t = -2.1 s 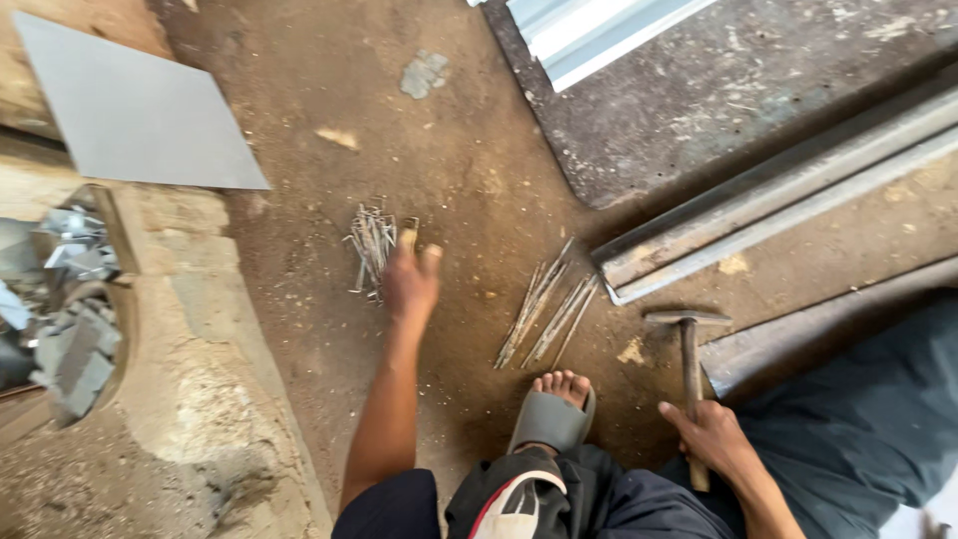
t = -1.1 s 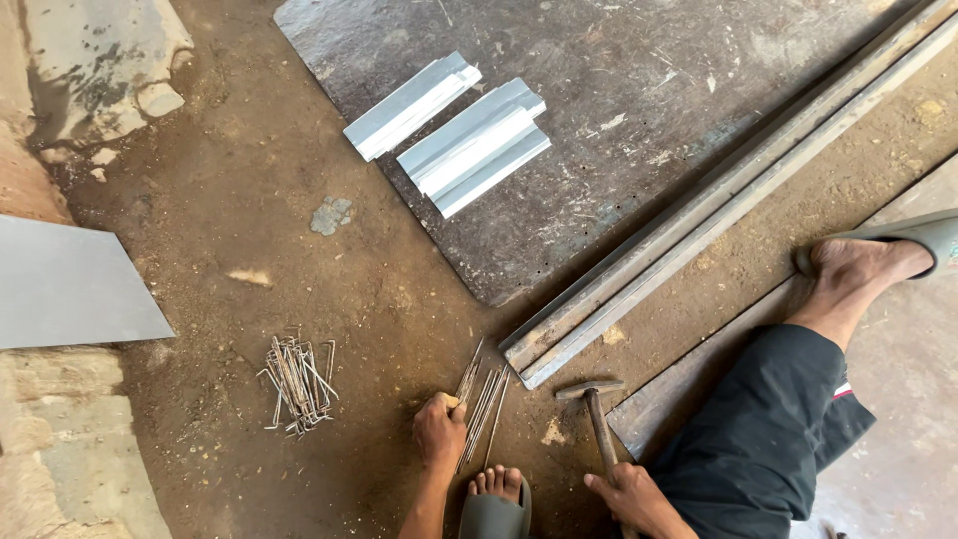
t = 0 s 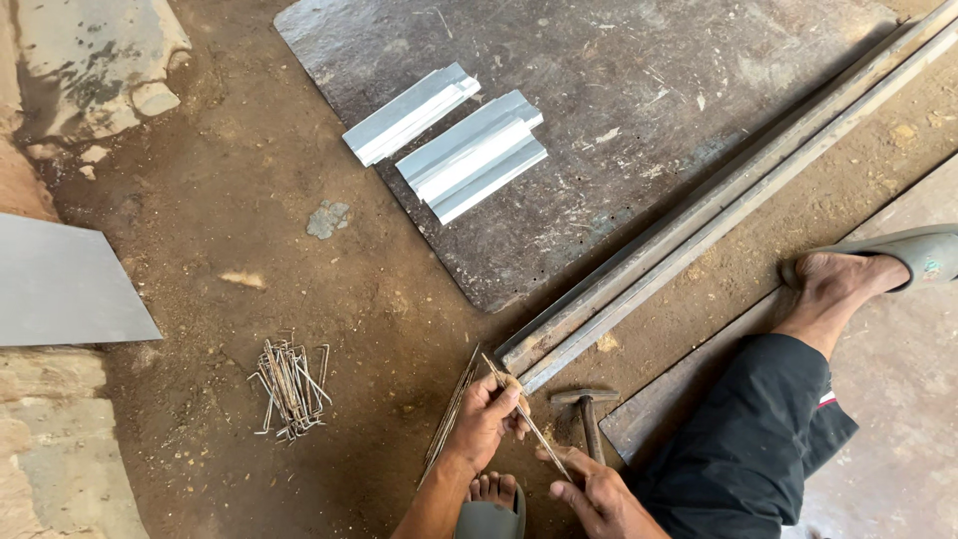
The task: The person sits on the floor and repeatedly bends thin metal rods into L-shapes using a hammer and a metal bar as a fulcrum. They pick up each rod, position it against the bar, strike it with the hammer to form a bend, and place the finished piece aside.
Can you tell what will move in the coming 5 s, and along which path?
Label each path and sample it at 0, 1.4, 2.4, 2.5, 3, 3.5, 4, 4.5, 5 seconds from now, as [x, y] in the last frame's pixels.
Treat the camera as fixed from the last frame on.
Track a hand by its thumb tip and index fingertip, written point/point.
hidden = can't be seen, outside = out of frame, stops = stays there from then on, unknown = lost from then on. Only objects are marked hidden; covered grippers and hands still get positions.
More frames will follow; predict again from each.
wooden-handled hammer: [593, 437] [586, 393] [574, 379] [576, 367] [567, 375] [584, 379] [597, 386] [611, 451] [597, 432]
small bunch of thin metal rods: [525, 418] [509, 322] [512, 318] [512, 317] [509, 309] [515, 316] [494, 322] [502, 340] [552, 420]
left hand: [517, 389]/[519, 394] [513, 314]/[511, 315] [517, 311]/[513, 313] [517, 310]/[514, 314] [521, 310]/[512, 314] [524, 311]/[512, 317] [501, 312]/[500, 320] [506, 327]/[509, 340] [549, 417]/[542, 396]
right hand: [556, 480]/[547, 458] [607, 449]/[627, 481] [601, 434]/[616, 446] [604, 432]/[617, 446] [599, 437]/[615, 456] [609, 434]/[620, 450] [610, 450]/[626, 490] [589, 433]/[594, 413] [593, 423]/[584, 441]

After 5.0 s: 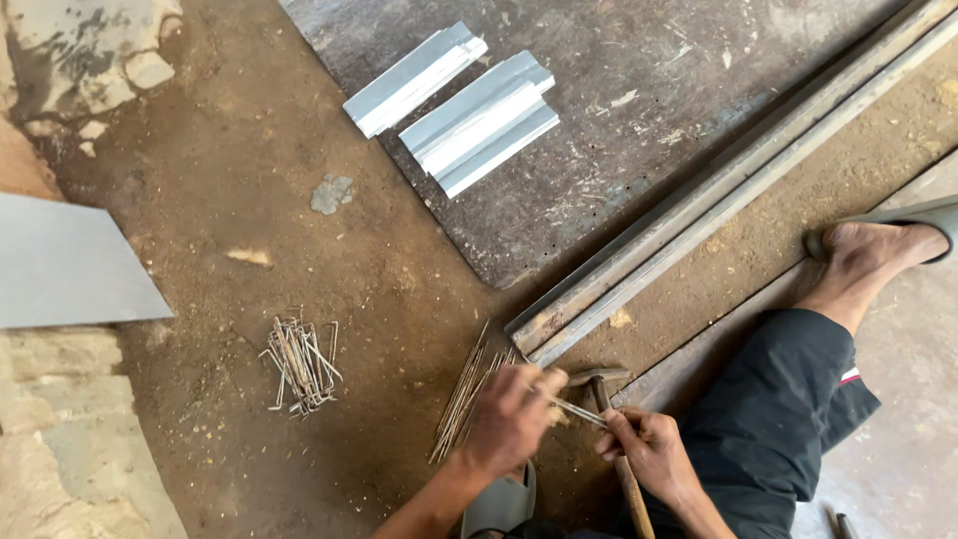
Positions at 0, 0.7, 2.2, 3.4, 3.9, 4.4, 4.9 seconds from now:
wooden-handled hammer: [615, 439] [615, 439] [582, 358] [569, 357] [595, 368] [617, 356] [603, 429]
small bunch of thin metal rods: [560, 403] [550, 385] [518, 302] [520, 293] [525, 298] [509, 297] [456, 306]
left hand: [557, 402]/[550, 381] [547, 362]/[547, 368] [529, 296]/[525, 297] [536, 296]/[524, 296] [540, 295]/[526, 294] [517, 290]/[513, 294] [464, 296]/[464, 302]
right hand: [602, 405]/[592, 422] [584, 443]/[576, 431] [620, 415]/[628, 438] [610, 409]/[620, 415] [623, 409]/[629, 420] [632, 417]/[639, 455] [602, 463]/[622, 494]

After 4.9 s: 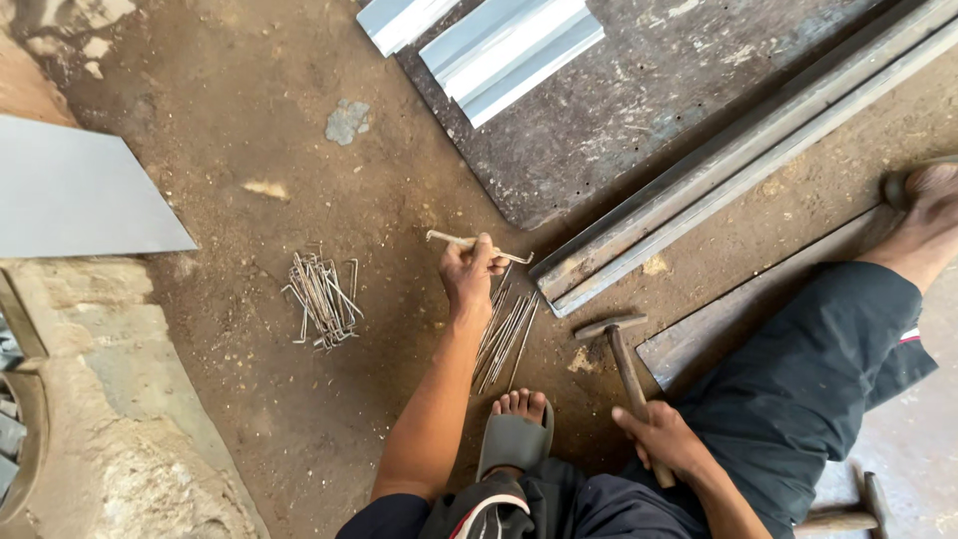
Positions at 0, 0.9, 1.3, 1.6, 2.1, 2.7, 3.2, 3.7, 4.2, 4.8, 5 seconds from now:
wooden-handled hammer: [630, 383] [581, 306] [587, 304] [614, 310] [632, 383] [619, 373] [629, 377] [644, 390] [625, 377] stops
small bunch of thin metal rods: [479, 247] [544, 237] [549, 239] [545, 240] [474, 253] [296, 307] hidden hidden hidden hidden hidden
small bunch of thin metal rods: hidden hidden hidden hidden hidden hidden hidden [482, 344] [467, 339] [460, 333] [512, 309]
left hand: [488, 236]/[487, 242] [567, 240]/[552, 241] [566, 240]/[552, 241] [561, 240]/[548, 244] [482, 239]/[480, 248] [390, 291]/[367, 279] [482, 321]/[476, 319] [484, 328]/[478, 329] [482, 320]/[468, 311] [469, 310]/[469, 318] [502, 280]/[516, 280]
right hand: [623, 410]/[641, 441] [632, 371]/[649, 390] [634, 367]/[652, 389] [650, 370]/[662, 402] [630, 417]/[653, 441] [615, 405]/[646, 424] [612, 399]/[643, 416] [617, 399]/[647, 417] [608, 387]/[624, 392] [577, 383]/[582, 368] [565, 368]/[577, 373]

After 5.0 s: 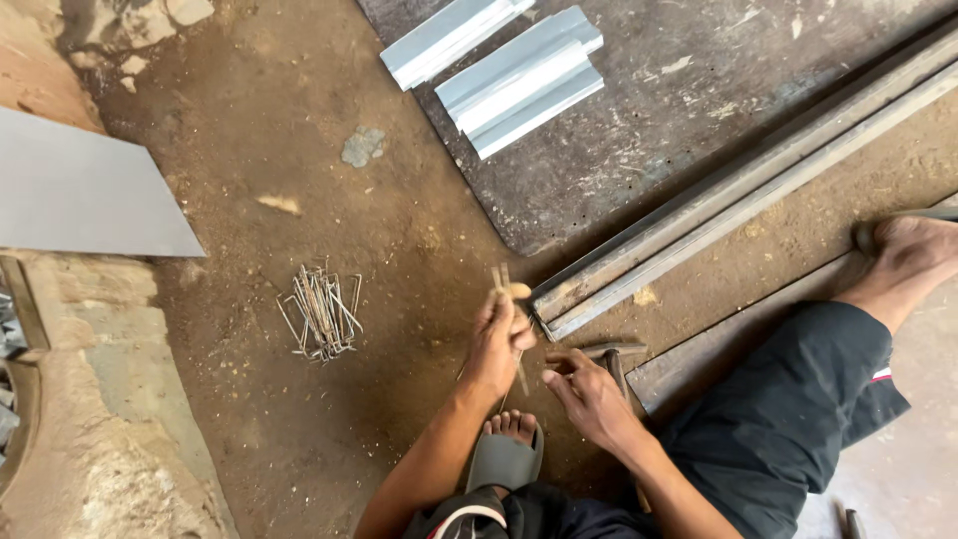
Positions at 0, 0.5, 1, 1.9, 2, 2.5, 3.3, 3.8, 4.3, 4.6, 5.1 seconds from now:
wooden-handled hammer: [624, 404] [624, 404] [624, 404] [614, 392] [621, 392] [608, 327] [610, 297] [605, 303] [621, 302] [620, 309] [636, 327]
small bunch of thin metal rods: [510, 326] [568, 365] [561, 351] [533, 272] [539, 263] [544, 263] [550, 260] [550, 255] [552, 257] [553, 256] [521, 262]
left hand: [503, 299]/[515, 300] [567, 342]/[570, 340] [554, 326]/[556, 333] [539, 258]/[534, 259] [545, 250]/[540, 249] [552, 254]/[547, 256] [555, 251]/[549, 253] [558, 246]/[550, 251] [561, 248]/[550, 252] [562, 250]/[551, 256] [527, 252]/[525, 259]
right hand: [559, 387]/[570, 394] [577, 384]/[567, 414] [592, 397]/[580, 392] [610, 407]/[619, 429] [614, 411]/[627, 446] [642, 393]/[650, 422] [642, 379]/[647, 394] [637, 380]/[651, 396] [644, 373]/[650, 382] [640, 375]/[655, 395] [642, 393]/[648, 436]

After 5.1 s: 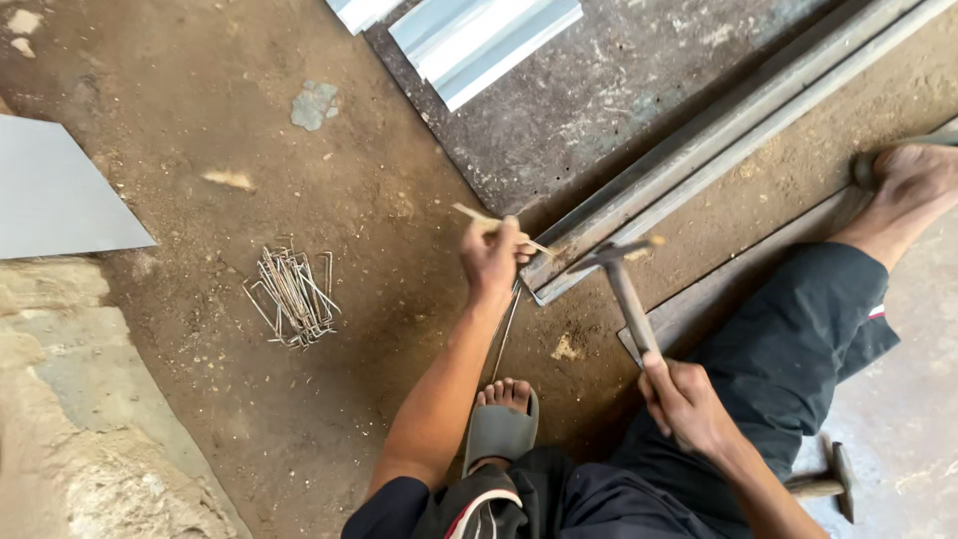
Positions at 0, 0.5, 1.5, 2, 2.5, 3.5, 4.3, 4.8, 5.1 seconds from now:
wooden-handled hammer: [635, 316] [630, 391] [630, 391] [630, 391] [630, 391] [602, 307] [623, 327] [594, 302] [604, 295]
small bunch of thin metal rods: [503, 229] [541, 273] [561, 326] [561, 328] [571, 301] [537, 227] stops
left hand: [509, 219]/[507, 226] [546, 262]/[544, 272] [570, 322]/[571, 322] [558, 308]/[562, 313] [579, 295]/[578, 295] [552, 221]/[546, 223] [550, 221]/[544, 224] [556, 222]/[545, 224] [558, 219]/[536, 205]
right hand: [637, 360]/[644, 401] [611, 346]/[610, 338] [594, 368]/[600, 391] [585, 395]/[591, 373] [597, 369]/[602, 351] [639, 357]/[649, 383] [644, 353]/[647, 364] [623, 347]/[639, 364] [626, 341]/[640, 356]

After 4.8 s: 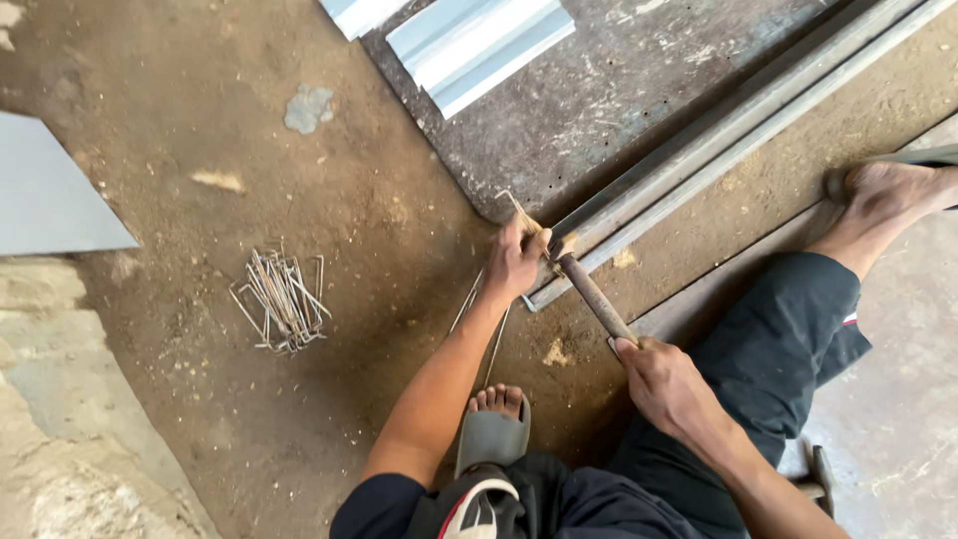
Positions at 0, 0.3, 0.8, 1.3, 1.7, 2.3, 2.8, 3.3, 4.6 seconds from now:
wooden-handled hammer: [597, 302] [606, 296] [603, 306] [636, 332] [606, 366] stops
small bunch of thin metal rods: [531, 229] [536, 231] [533, 230] [480, 234] [390, 257] [285, 299] hidden hidden hidden
small bunch of thin metal rods: hidden hidden hidden hidden hidden hidden [458, 346] [453, 324] [541, 330]
left hand: [549, 231]/[538, 233] [551, 228]/[529, 214] [552, 231]/[540, 233] [492, 221]/[489, 232] [397, 243]/[391, 245] [468, 324]/[442, 301] [464, 330]/[457, 330] [451, 311]/[440, 287] [541, 316]/[543, 316]
right hand: [615, 352]/[630, 368] [618, 346]/[631, 361] [625, 352]/[640, 368] [632, 369]/[634, 412] [596, 402]/[618, 424] [589, 395]/[617, 413] [592, 396]/[616, 411] [587, 380]/[608, 390] [573, 393]/[574, 388]

